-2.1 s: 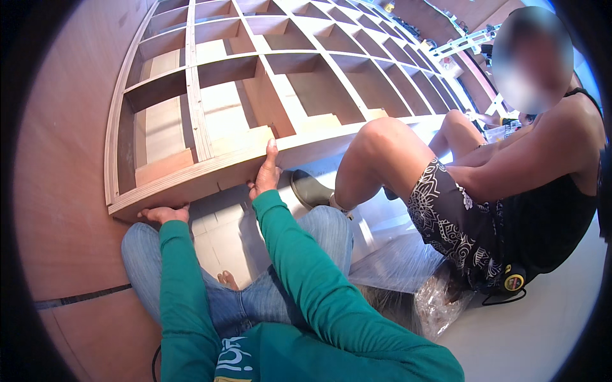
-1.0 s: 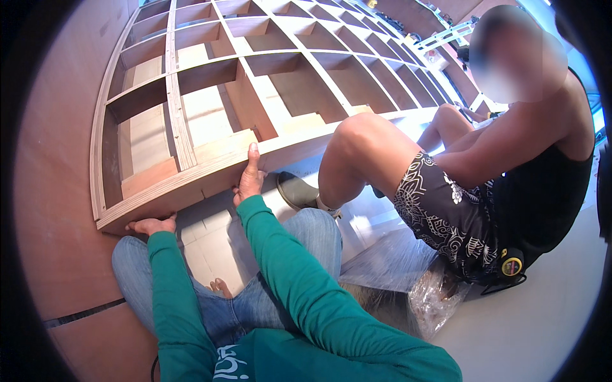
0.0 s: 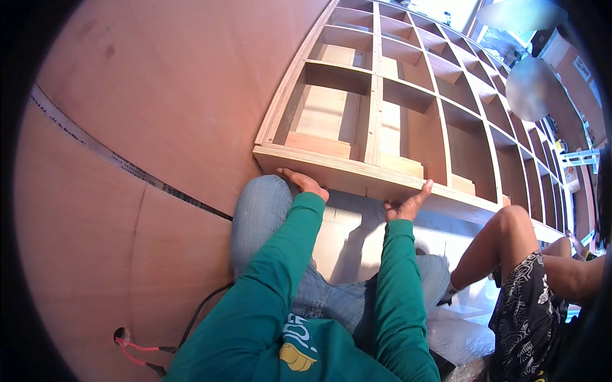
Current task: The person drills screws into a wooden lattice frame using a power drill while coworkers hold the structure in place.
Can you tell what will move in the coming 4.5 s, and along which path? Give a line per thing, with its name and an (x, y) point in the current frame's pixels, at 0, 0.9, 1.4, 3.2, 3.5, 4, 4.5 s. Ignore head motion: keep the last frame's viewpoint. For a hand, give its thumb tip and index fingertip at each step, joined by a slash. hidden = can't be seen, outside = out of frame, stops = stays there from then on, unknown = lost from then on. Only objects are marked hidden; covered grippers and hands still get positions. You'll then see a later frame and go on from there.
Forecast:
right hand: (432, 183)/(417, 184) (425, 184)/(412, 204) (428, 184)/(413, 208) (425, 186)/(408, 213) (427, 183)/(412, 204) (426, 183)/(412, 198) (426, 183)/(411, 204)

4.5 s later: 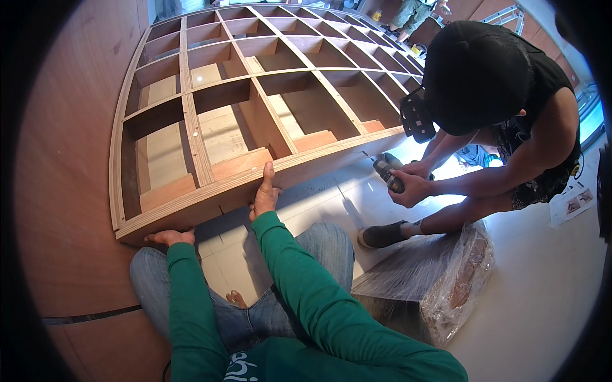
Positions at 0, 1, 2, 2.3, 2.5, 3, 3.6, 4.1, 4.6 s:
right hand: (268, 165)/(275, 187) (267, 165)/(276, 187) (279, 156)/(266, 160) (280, 156)/(264, 160) (273, 155)/(264, 168) (194, 213)/(190, 163) (192, 216)/(203, 159) (192, 215)/(202, 160) (187, 217)/(199, 164)

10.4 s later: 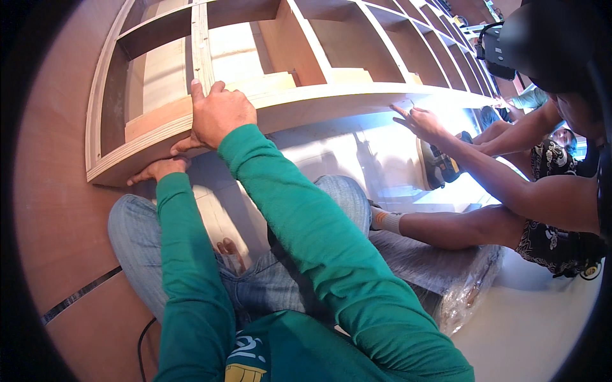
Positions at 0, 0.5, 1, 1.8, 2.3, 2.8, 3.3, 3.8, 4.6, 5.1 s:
left hand: (175, 176)/(156, 163) (133, 184)/(160, 152) (133, 185)/(162, 156) (131, 183)/(158, 158) (128, 179)/(150, 151) (126, 184)/(153, 165) (125, 182)/(152, 165) (125, 176)/(151, 156) (136, 180)/(156, 152) (135, 184)/(161, 164)
right hand: (181, 152)/(205, 82) (186, 144)/(207, 78) (186, 147)/(206, 77) (182, 149)/(206, 80) (180, 150)/(208, 93) (176, 159)/(200, 85) (176, 158)/(198, 87) (172, 158)/(195, 86) (186, 147)/(211, 79) (193, 157)/(217, 85)

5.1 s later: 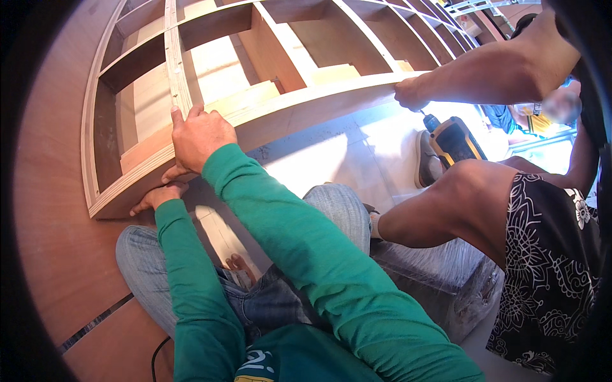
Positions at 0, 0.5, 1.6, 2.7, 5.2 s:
left hand: (129, 210)/(154, 188) (130, 212)/(153, 190) (126, 209)/(149, 194) (120, 213)/(143, 195) (147, 191)/(152, 183)
right hand: (171, 180)/(184, 108) (169, 181)/(181, 107) (171, 175)/(183, 111) (156, 178)/(169, 115) (161, 173)/(175, 104)

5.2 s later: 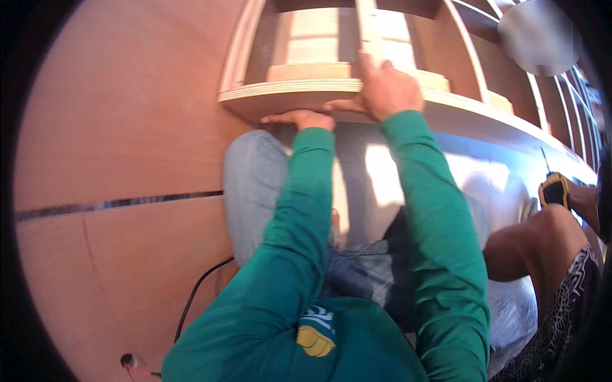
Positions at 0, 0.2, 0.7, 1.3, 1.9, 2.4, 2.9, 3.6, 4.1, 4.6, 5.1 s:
black and yellow cordless drill: (556, 192) (556, 192) (556, 192) (556, 192) (556, 192) (556, 192) hidden (512, 175) (465, 209) (400, 219) (384, 213)
left hand: (287, 115)/(290, 110) (265, 122)/(286, 114) (263, 116)/(288, 108) (260, 118)/(279, 113) (467, 151)/(467, 161) (592, 196)/(587, 206) unknown
right hand: (330, 108)/(367, 55) (332, 109)/(370, 54) (336, 98)/(366, 63) (326, 109)/(364, 59) unknown

